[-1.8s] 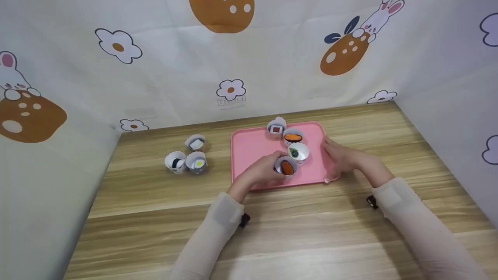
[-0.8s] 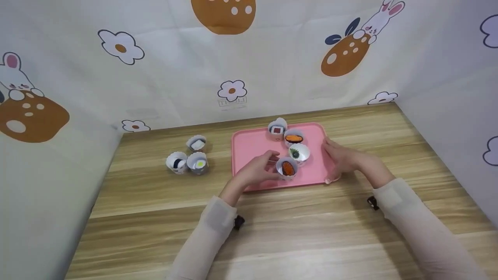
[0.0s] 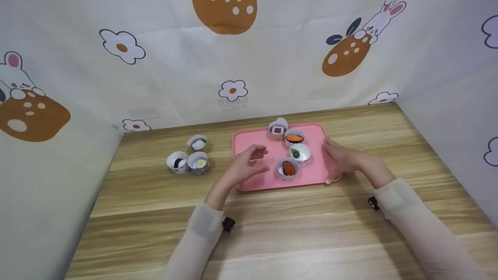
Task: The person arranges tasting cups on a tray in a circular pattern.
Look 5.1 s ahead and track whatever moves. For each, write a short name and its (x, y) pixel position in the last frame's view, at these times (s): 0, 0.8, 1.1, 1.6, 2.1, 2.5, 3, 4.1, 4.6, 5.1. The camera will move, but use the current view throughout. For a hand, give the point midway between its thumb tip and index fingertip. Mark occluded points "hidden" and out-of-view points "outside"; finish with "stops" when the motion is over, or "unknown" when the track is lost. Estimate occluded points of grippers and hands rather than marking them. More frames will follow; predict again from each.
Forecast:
left hand: (265, 160) (233, 146) (217, 143) (191, 142) (167, 146) (164, 154) (170, 160) (173, 165) (168, 163) (168, 158)

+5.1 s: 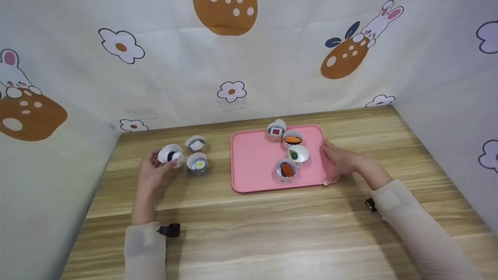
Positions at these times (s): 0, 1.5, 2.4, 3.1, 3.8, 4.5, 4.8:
white paper cup with seaweed-banded rice sushi: (170, 156) (224, 157) (258, 169) (265, 172) stops
left hand: (165, 158) (220, 159) (255, 170) (262, 174) (262, 173) (257, 171) (252, 168)

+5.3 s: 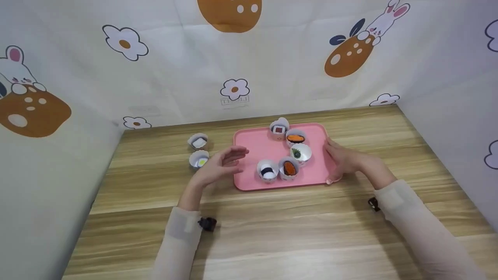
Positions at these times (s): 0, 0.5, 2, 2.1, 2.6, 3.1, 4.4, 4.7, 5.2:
white paper cup with yellow-centered sushi roll: (199, 159) (199, 159) (199, 159) (200, 161) (200, 161) (201, 160) (209, 155) (215, 154) (226, 151)
left hand: (242, 161) (219, 154) (190, 161) (192, 161) (195, 163) (195, 162) (205, 157) (210, 155) (222, 152)

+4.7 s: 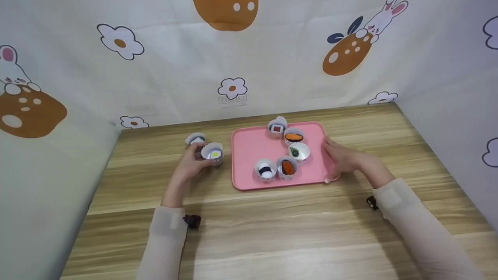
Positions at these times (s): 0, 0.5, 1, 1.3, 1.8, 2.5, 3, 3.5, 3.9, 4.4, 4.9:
white paper cup with yellow-centered sushi roll: (212, 153) (224, 151) (235, 150) (240, 150) (245, 151) (250, 152) (254, 152) stops
left hand: (208, 155) (220, 152) (231, 151) (236, 151) (242, 152) (246, 153) stops

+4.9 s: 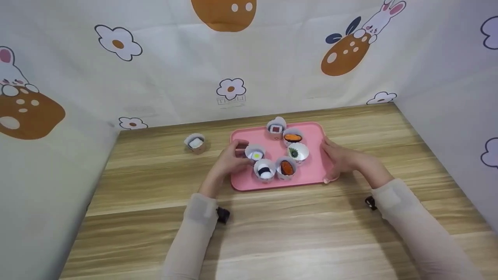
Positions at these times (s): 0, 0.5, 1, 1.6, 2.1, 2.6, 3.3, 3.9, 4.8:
left hand: (248, 154) (239, 149) (224, 145) (204, 142) (193, 140) (190, 138) (187, 142) (190, 144) (193, 143)

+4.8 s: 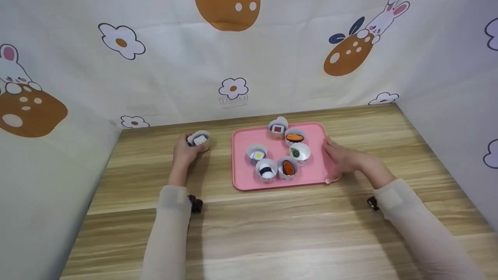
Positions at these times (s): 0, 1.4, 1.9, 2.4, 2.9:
white paper cup with white square sushi: (199, 140) (239, 132) (251, 133) (259, 136) (260, 137)
left hand: (195, 142) (238, 134) (250, 135) (254, 136) (249, 135)

